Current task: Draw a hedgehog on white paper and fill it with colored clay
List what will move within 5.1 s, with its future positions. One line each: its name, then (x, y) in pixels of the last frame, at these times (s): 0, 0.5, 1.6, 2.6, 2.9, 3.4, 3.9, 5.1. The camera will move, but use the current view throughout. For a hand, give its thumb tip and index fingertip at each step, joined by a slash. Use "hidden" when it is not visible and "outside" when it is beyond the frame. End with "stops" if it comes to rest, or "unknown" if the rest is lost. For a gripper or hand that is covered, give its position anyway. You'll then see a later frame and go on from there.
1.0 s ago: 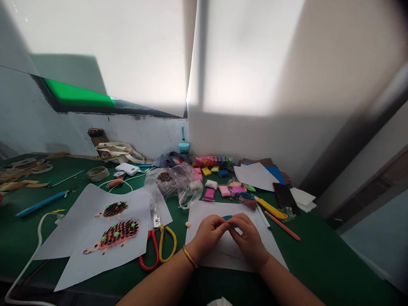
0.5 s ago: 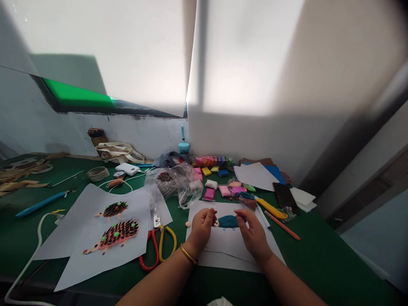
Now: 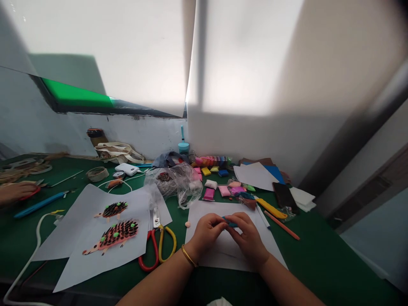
small dark seed shell piece: (228, 224) (228, 223) (228, 226) (246, 212) stops
small dark seed shell piece: hidden hidden hidden (223, 214) (223, 216) (225, 217) (225, 217) (211, 212)
left hand: (226, 224)/(226, 225) (227, 222)/(226, 226) (229, 225)/(228, 229) (220, 213)/(225, 216) (222, 214)/(225, 219) (225, 217)/(226, 225) (224, 217)/(226, 222) (211, 209)/(212, 209)
right hand: (228, 226)/(225, 218) (229, 225)/(226, 222) (231, 228)/(228, 228) (249, 213)/(244, 210) (252, 215)/(245, 213) (231, 225)/(223, 216) (232, 227)/(223, 216) (245, 217)/(241, 213)

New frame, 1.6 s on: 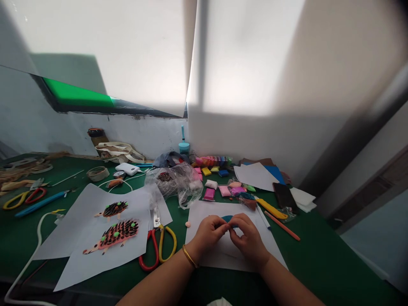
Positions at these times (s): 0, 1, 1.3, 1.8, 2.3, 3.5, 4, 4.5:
small dark seed shell piece: (229, 226) (246, 213) stops
small dark seed shell piece: hidden (223, 215) (223, 216) (226, 218) (225, 218) (211, 213) (209, 217) (209, 217)
left hand: (230, 225)/(229, 229) (221, 213)/(225, 216) (222, 215)/(225, 219) (225, 218)/(226, 225) (225, 217)/(226, 222) (211, 209)/(213, 209) (231, 235)/(231, 241) (230, 234)/(230, 238)
right hand: (232, 228)/(228, 228) (249, 214)/(244, 210) (253, 215)/(245, 213) (231, 225)/(223, 217) (232, 227)/(223, 216) (245, 218)/(242, 213) (231, 240)/(228, 240) (231, 238)/(228, 234)

